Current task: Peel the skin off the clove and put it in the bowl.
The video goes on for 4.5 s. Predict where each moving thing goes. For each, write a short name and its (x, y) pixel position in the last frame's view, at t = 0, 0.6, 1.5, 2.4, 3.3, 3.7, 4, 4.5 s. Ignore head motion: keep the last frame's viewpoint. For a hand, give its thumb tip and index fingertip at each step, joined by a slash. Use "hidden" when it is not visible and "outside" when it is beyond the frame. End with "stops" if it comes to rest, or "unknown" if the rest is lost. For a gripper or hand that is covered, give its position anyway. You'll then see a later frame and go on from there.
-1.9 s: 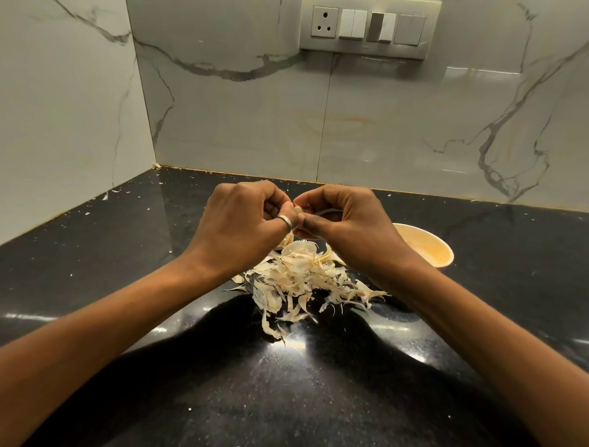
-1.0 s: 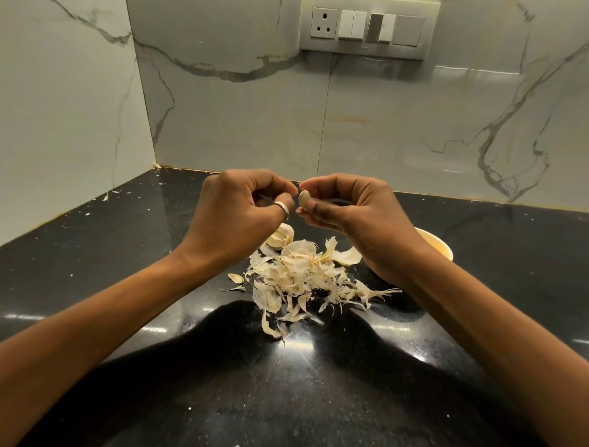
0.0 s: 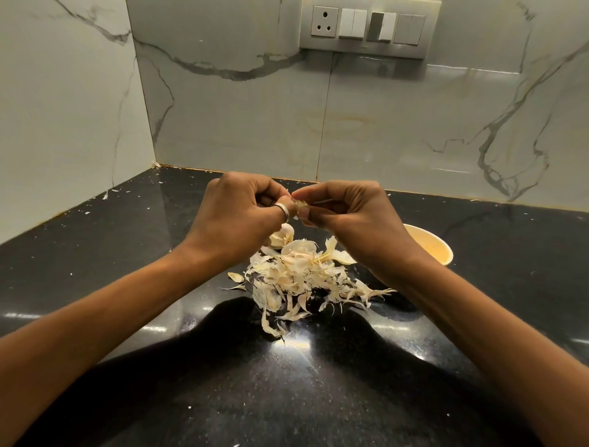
garlic clove: (300, 206) (306, 192) (313, 185) (300, 210) (309, 191) (318, 181) (311, 192) (302, 201)
left hand: (291, 199)/(290, 201) (283, 193)/(287, 206) (283, 205)/(292, 203) (295, 202)/(293, 202) (283, 200)/(280, 203) (282, 202)/(277, 207) (292, 196)/(289, 190) (296, 197)/(297, 193)
right hand: (304, 213)/(296, 197) (310, 200)/(304, 186) (316, 190)/(311, 177) (298, 219)/(294, 203) (311, 201)/(309, 183) (323, 190)/(319, 172) (315, 200)/(308, 183) (305, 207)/(301, 191)

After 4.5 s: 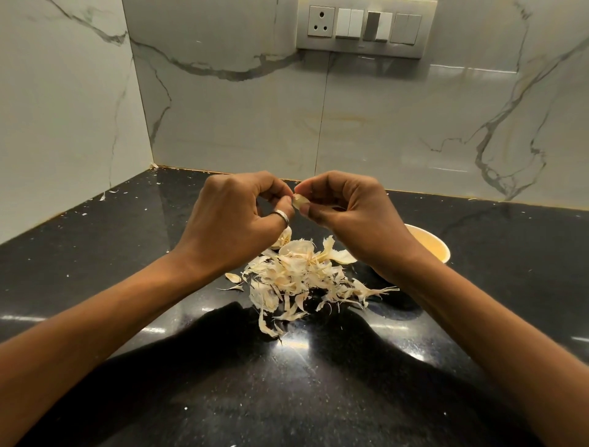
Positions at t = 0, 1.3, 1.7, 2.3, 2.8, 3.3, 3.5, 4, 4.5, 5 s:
garlic clove: (299, 201) (299, 198) (304, 189) (316, 182) (304, 189) (304, 191) (307, 191) (309, 192) (301, 195) (300, 199)
left hand: (292, 197)/(294, 193) (286, 193)/(282, 195) (292, 202)/(288, 205) (295, 211)/(286, 215) (310, 195)/(288, 196) (291, 195)/(281, 199) (288, 192)/(277, 200) (293, 194)/(289, 188) stops
right hand: (302, 207)/(298, 191) (307, 208)/(298, 192) (313, 194)/(301, 187) (326, 180)/(310, 180) (314, 190)/(302, 189) (315, 190)/(302, 191) (319, 186)/(303, 190) (319, 183)/(303, 194) (311, 197)/(299, 189) (311, 196)/(299, 191)

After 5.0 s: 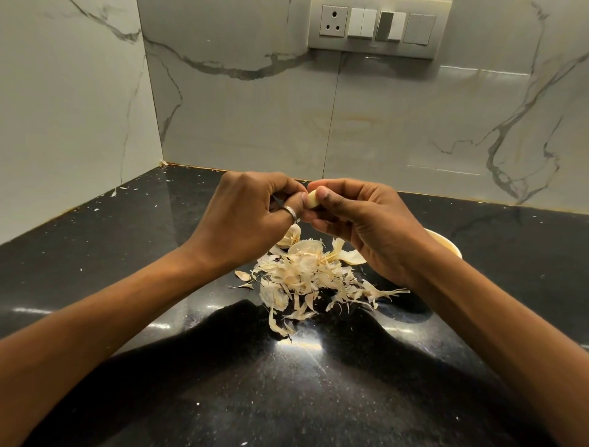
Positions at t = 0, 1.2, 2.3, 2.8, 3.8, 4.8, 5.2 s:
pile of garlic skins: (306, 276) (306, 276) (306, 276) (306, 276) (306, 276) (306, 276) (297, 284)
left hand: (305, 196)/(305, 189) (304, 192)/(301, 191) (295, 210)/(294, 206) (297, 204)/(285, 212) (280, 220)/(294, 227) (266, 215)/(283, 221) (265, 217)/(283, 222)
right hand: (323, 196)/(311, 191) (317, 210)/(307, 193) (321, 208)/(320, 206) (380, 208)/(372, 207) (398, 239)/(393, 243) (297, 266)/(301, 239) (320, 263)/(298, 253)

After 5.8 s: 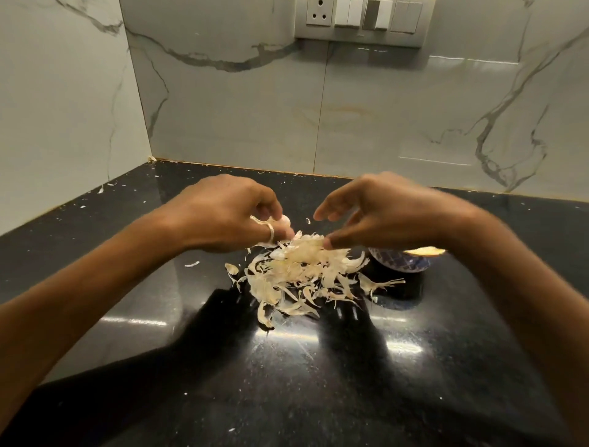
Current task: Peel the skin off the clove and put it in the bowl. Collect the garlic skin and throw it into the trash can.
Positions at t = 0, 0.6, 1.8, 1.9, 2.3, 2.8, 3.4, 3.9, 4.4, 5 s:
pile of garlic skins: (297, 270) (303, 265) (289, 248) (290, 249) (286, 247) (286, 247) (277, 243) (280, 243) (280, 243) (273, 241)
small blue patterned bowl: (405, 256) (405, 256) (405, 256) (405, 256) (384, 239) (388, 228) (395, 227) stops
left hand: (301, 238)/(290, 218) (291, 287)/(299, 262) (287, 237)/(291, 196) (290, 240)/(294, 197) (259, 203)/(288, 205) (274, 209)/(281, 206) (254, 299)/(237, 247) (240, 289)/(250, 284) (122, 287)/(173, 292) (213, 212)/(215, 207)
right hand: (320, 246)/(307, 215) (312, 285)/(301, 238) (314, 233)/(305, 195) (322, 232)/(310, 204) (368, 264)/(384, 243) (392, 242)/(383, 221) (321, 271)/(331, 257) (340, 301)/(315, 298) (395, 302)/(351, 307) (320, 234)/(316, 224)

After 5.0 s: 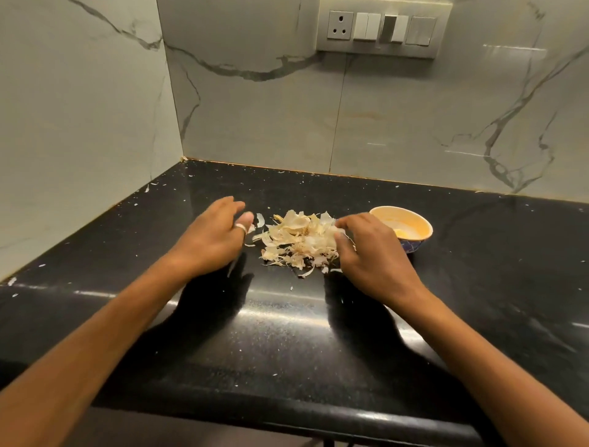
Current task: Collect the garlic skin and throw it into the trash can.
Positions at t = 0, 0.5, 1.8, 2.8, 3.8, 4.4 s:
pile of garlic skins: (300, 241) (295, 243) (284, 237) (304, 223) (305, 201) (305, 202)
left hand: (251, 215)/(250, 210) (292, 183)/(285, 202) (274, 178)/(288, 203) (283, 192)/(302, 199) (280, 187)/(300, 193) (273, 183)/(294, 182)
right hand: (339, 235)/(334, 226) (306, 197)/(306, 219) (283, 237)/(281, 222) (294, 207)/(291, 217) (321, 188)/(295, 200) (335, 157)/(309, 167)

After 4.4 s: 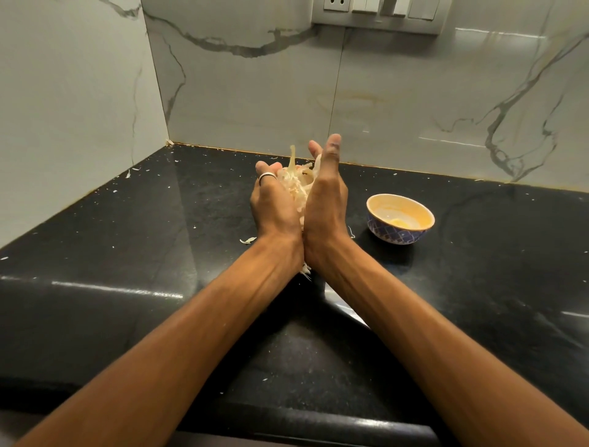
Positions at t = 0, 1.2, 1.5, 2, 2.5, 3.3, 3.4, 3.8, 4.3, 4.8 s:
pile of garlic skins: (297, 187) (297, 183) (298, 172) (335, 100) (378, 100) outside outside outside outside outside
left hand: (262, 165)/(285, 165) (252, 163)/(292, 160) (254, 154)/(291, 149) (276, 97)/(313, 99) (301, 99)/(343, 107) outside outside outside outside outside
right hand: (331, 136)/(302, 148) (307, 158)/(300, 162) (307, 147)/(298, 150) (348, 89)/(320, 109) (385, 92)/(359, 98) outside outside outside outside outside

